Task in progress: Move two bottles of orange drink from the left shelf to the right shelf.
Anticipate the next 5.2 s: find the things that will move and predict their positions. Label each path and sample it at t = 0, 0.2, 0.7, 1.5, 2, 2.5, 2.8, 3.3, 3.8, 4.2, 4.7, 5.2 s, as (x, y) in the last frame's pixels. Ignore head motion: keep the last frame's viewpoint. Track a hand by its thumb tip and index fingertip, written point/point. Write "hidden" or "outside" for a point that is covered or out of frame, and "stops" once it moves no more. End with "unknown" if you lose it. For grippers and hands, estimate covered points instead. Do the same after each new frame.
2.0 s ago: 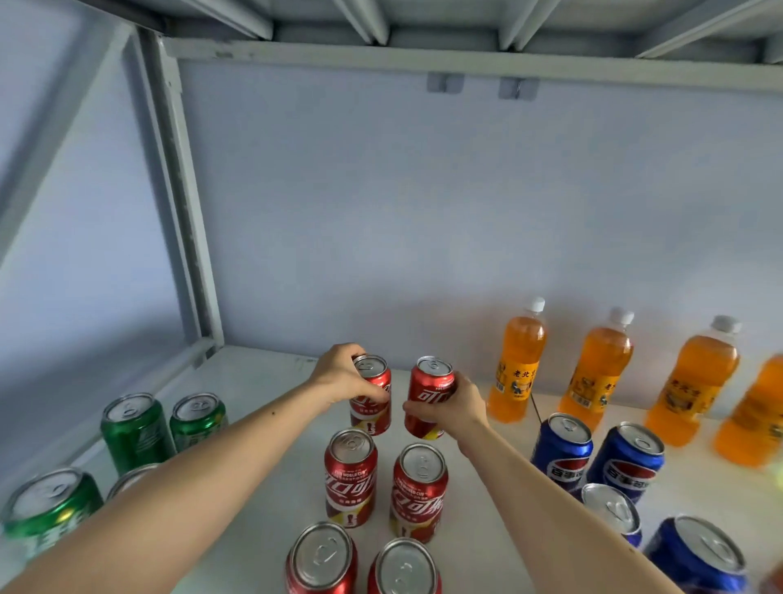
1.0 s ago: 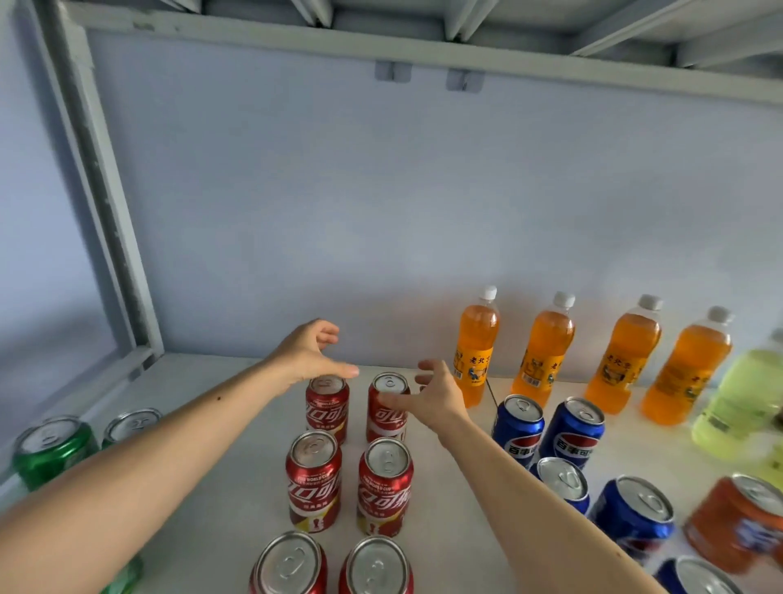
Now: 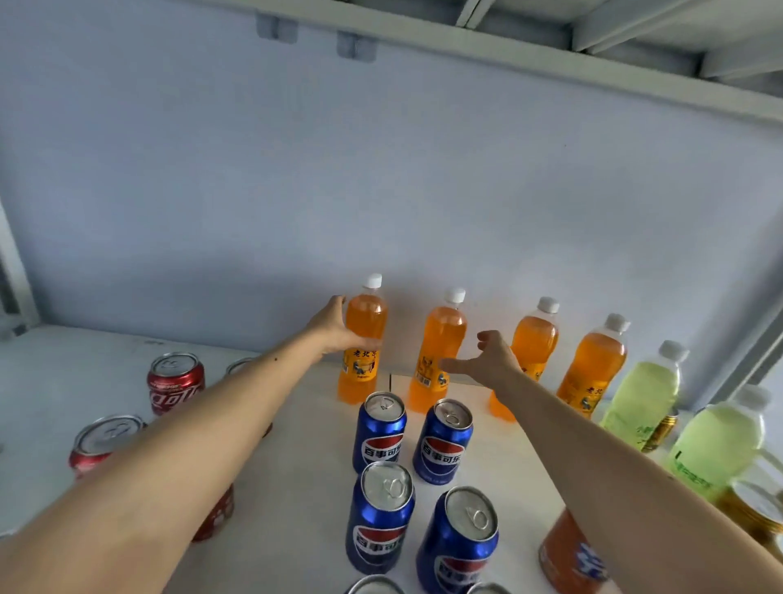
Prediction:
orange drink bottle: (362, 343) (361, 342) (361, 343) (455, 241) outside hidden hidden hidden outside outside outside outside
orange drink bottle: (437, 354) (438, 352) (441, 353) (593, 321) outside hidden hidden hidden hidden outside outside outside
left hand: (385, 346)/(351, 304) (388, 347)/(360, 310) (389, 345)/(359, 313) (506, 229)/(463, 201) outside unknown
right hand: (438, 358)/(478, 335) (422, 361)/(455, 338) (421, 358)/(452, 338) (570, 316)/(605, 299) outside unknown

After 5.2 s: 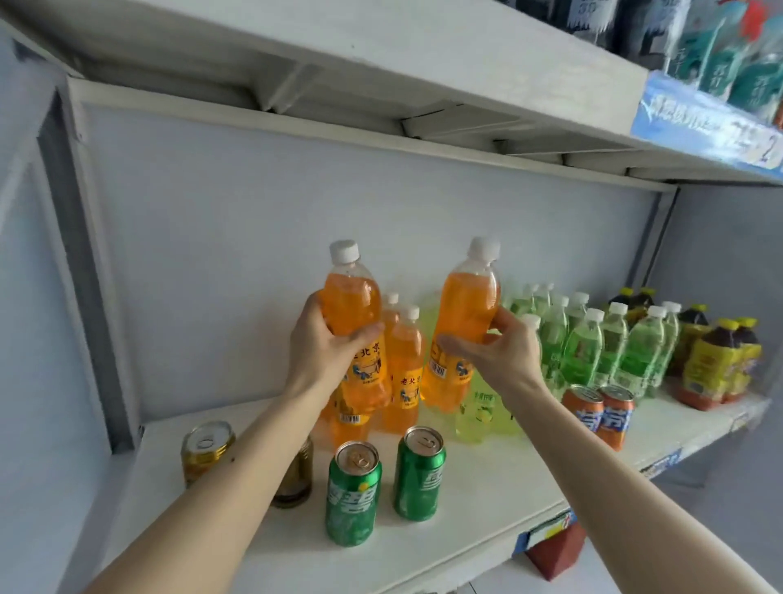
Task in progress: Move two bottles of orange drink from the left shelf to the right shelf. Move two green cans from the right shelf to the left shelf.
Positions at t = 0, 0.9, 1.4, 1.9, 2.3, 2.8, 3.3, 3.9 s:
orange drink bottle: (356, 331) (360, 404) (373, 407) (373, 404) (373, 404) (373, 404) (373, 404) hidden
orange drink bottle: (461, 328) (411, 383) (407, 389) (410, 383) (410, 383) (410, 383) (410, 383) hidden
green soda can: (354, 494) (354, 494) (354, 494) (354, 491) (348, 488) (322, 518) outside hidden
green soda can: (420, 474) (420, 474) (420, 474) (420, 474) (416, 469) (419, 479) outside hidden
left hand: (382, 321)/(347, 297) (394, 402)/(358, 370) (414, 408)/(364, 370) (393, 483)/(320, 434) (389, 515)/(343, 471) (371, 544)/(317, 506) outside unknown
right hand: (437, 340)/(466, 316) (407, 405)/(422, 377) (412, 407)/(426, 377) (446, 441)/(446, 425) (405, 514)/(418, 460) (412, 529)/(418, 477) outside unknown

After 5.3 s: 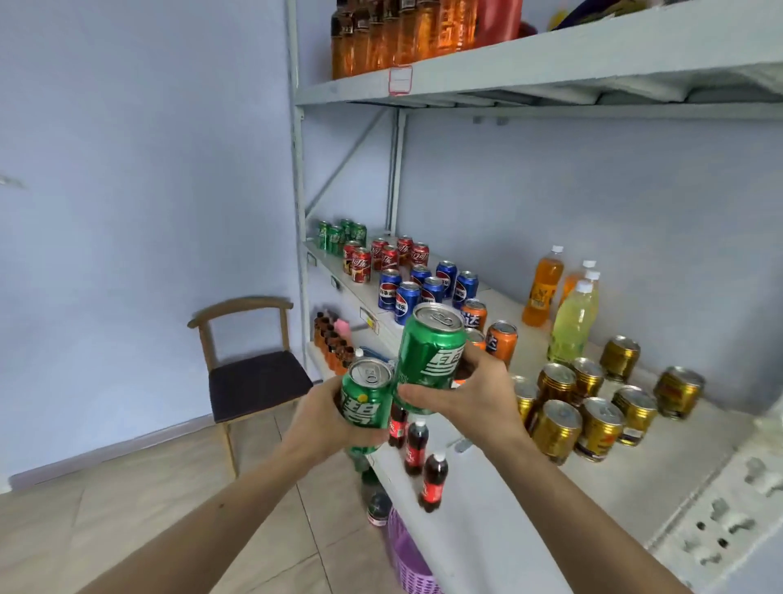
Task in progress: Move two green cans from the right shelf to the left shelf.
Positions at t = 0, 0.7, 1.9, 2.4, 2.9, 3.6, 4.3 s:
green soda can: (366, 405) (316, 281) (338, 188) (356, 190) (363, 205) (365, 222) (366, 223)
green soda can: (429, 358) (359, 247) (365, 178) (373, 183) (386, 211) (386, 235) (383, 236)
left hand: (388, 442)/(373, 396) (328, 301)/(322, 282) (347, 194)/(346, 188) (363, 196)/(365, 189) (368, 211)/(372, 208) (369, 231)/(375, 224) (369, 215)/(376, 209)
right hand: (399, 395)/(427, 348) (341, 266)/(358, 248) (350, 183)/(367, 175) (358, 183)/(379, 182) (373, 209)/(392, 208) (373, 235)/(391, 234) (377, 228)/(394, 223)

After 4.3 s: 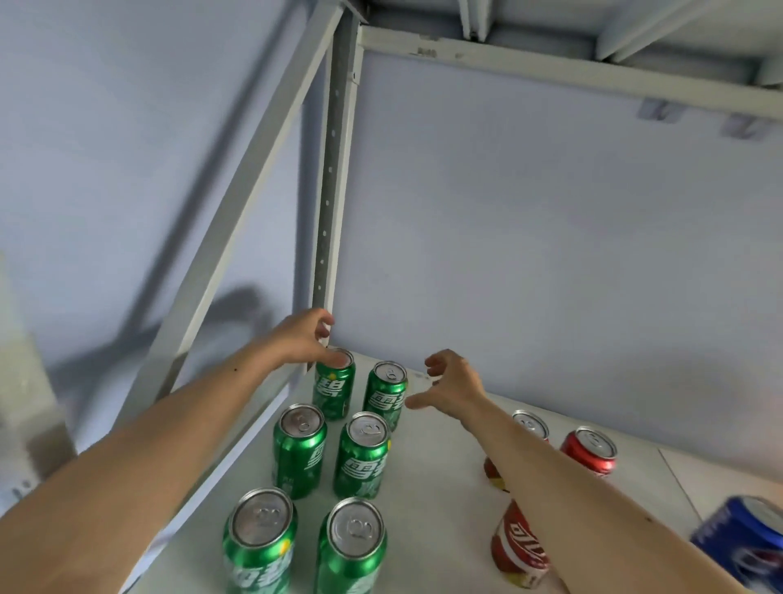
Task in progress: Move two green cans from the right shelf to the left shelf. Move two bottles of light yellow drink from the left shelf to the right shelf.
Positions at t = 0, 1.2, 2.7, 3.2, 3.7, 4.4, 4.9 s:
left hand: (348, 364)/(334, 324) outside outside outside outside unknown
right hand: (404, 404)/(426, 366) outside outside outside outside unknown

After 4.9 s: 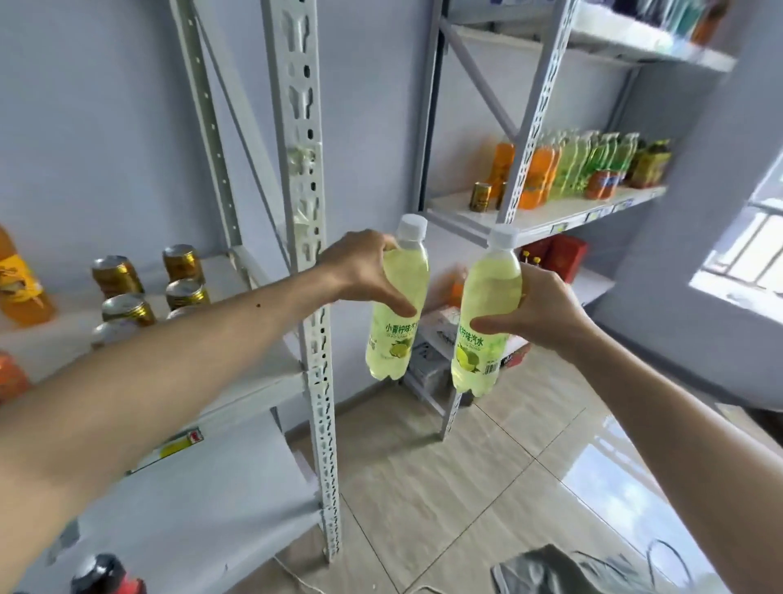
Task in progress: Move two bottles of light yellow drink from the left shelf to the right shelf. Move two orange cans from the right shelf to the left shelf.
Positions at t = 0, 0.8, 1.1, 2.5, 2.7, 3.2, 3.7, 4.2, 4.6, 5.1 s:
light yellow drink bottle: (398, 301) (549, 222) (567, 202) (586, 167) stops
light yellow drink bottle: (487, 314) (617, 229) (625, 207) (609, 168) (606, 170) (600, 171) stops
left hand: (420, 315)/(406, 267) (569, 226)/(553, 204) (588, 203)/(570, 180) (601, 167)/(575, 150) (601, 168)/(572, 153) (603, 171)/(571, 156) (593, 173)/(575, 158) (622, 186)/(615, 179) (617, 191)/(602, 180) (608, 195)/(593, 186)
right hand: (471, 326)/(485, 284) (605, 235)/(614, 213) (616, 211)/(624, 194) (607, 172)/(606, 162) (604, 173)/(601, 163) (602, 174)/(594, 163) (608, 174)/(602, 161) (631, 179)/(626, 165) (624, 183)/(615, 168) (620, 184)/(607, 173)

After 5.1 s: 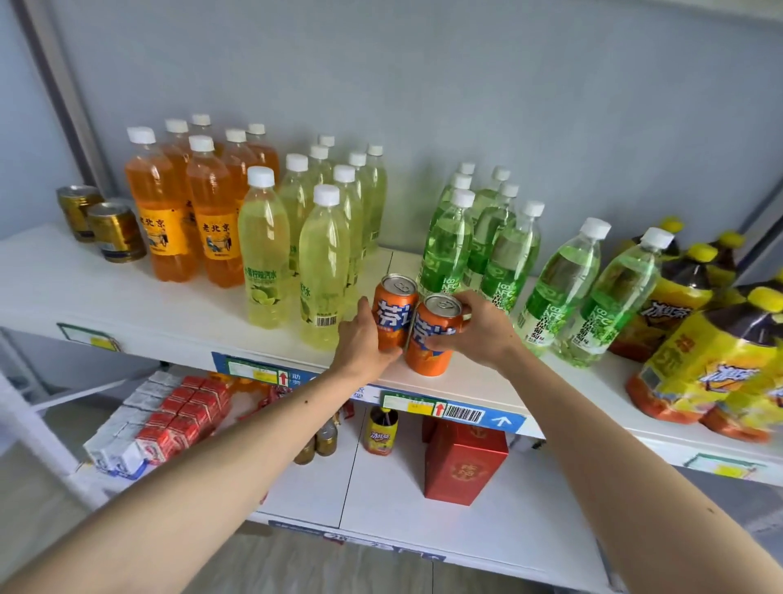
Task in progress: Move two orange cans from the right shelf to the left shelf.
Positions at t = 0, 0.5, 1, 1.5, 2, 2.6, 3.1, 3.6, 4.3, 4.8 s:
orange soda can: (393, 314) (395, 313) (376, 328) (153, 325) outside outside outside outside outside outside
orange soda can: (433, 334) (452, 340) (442, 342) (232, 328) outside outside outside outside outside outside
left hand: (403, 354)/(375, 311) (413, 348)/(387, 314) (391, 373)/(368, 332) (171, 373)/(143, 329) outside outside outside outside outside outside
right hand: (427, 344)/(452, 301) (434, 350)/(456, 314) (425, 357)/(439, 315) (210, 353)/(230, 300) outside outside outside outside outside outside

